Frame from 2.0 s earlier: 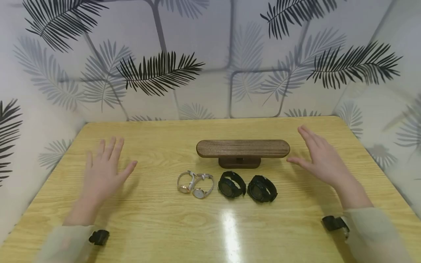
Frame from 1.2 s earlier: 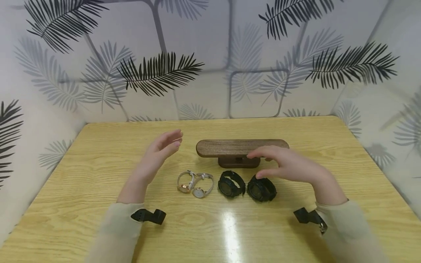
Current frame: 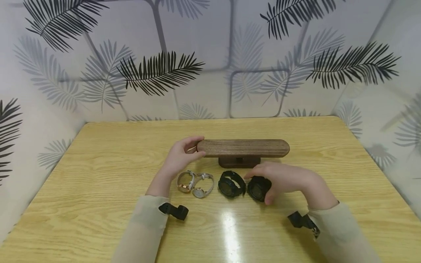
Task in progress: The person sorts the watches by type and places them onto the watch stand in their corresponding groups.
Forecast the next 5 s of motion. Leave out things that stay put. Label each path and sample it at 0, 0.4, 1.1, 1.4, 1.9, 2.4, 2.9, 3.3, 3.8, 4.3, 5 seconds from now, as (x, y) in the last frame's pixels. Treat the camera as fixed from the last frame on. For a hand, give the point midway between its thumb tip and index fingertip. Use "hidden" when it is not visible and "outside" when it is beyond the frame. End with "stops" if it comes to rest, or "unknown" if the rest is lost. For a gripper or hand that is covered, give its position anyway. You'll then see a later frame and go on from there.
black digital sports watch: (259, 189) (259, 189) (261, 173) (277, 158) (288, 144) (286, 145) (275, 146) (265, 147) (256, 146) (253, 149) (256, 146)
right hand: (252, 186) (254, 187) (255, 169) (270, 157) (281, 142) (279, 145) (270, 145) (262, 145) (254, 146) (244, 152) (228, 183)

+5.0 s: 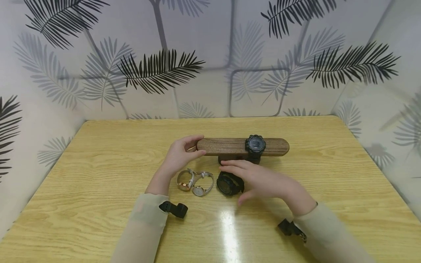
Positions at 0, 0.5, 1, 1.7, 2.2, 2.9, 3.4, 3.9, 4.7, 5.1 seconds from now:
black digital sports watch: (230, 184) (230, 184) (230, 186) (240, 175) (258, 150) (284, 138) (284, 141) (279, 145) (275, 144) (274, 144)
right hand: (228, 181) (226, 181) (229, 182) (237, 174) (256, 153) (278, 140) (278, 142) (275, 146) (269, 144) (272, 142)

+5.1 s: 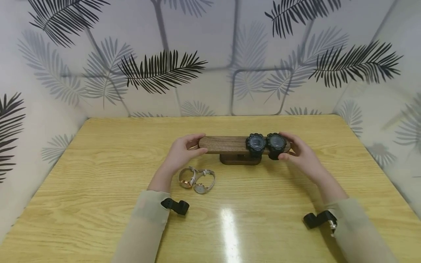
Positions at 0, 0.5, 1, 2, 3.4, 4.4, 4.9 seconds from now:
rose-gold watch with pale strap: (187, 179) (187, 179) (187, 179) (187, 179) (191, 185) (189, 177) (188, 168)
left hand: (208, 141) (208, 141) (207, 142) (195, 177) (193, 184) (192, 176) (191, 168)

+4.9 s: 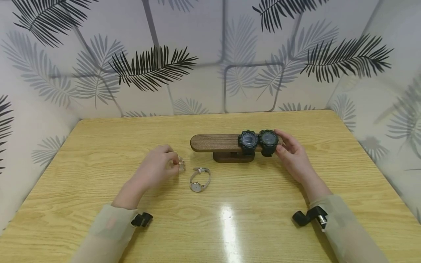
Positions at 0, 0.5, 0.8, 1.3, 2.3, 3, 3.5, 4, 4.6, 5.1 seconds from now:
rose-gold watch with pale strap: (180, 164) (183, 141) (190, 140) (192, 142) (198, 142) (212, 143) (223, 143) stops
left hand: (183, 164) (185, 144) (192, 143) (194, 146) (202, 141) (214, 142) (225, 142) (226, 142) (209, 170) (203, 184)

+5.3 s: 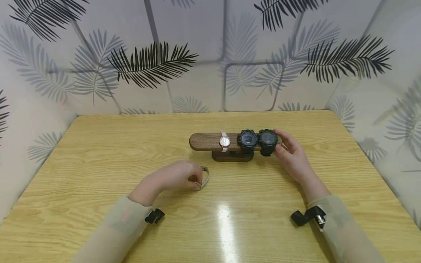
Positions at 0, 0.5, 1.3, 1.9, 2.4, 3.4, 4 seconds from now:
white-faced watch with pale grey strap: (202, 180) (197, 170) (182, 142) (190, 141) (191, 141) (197, 141) (206, 142)
left hand: (201, 183) (198, 170) (186, 139) (192, 136) (193, 140) (198, 139) (207, 141)

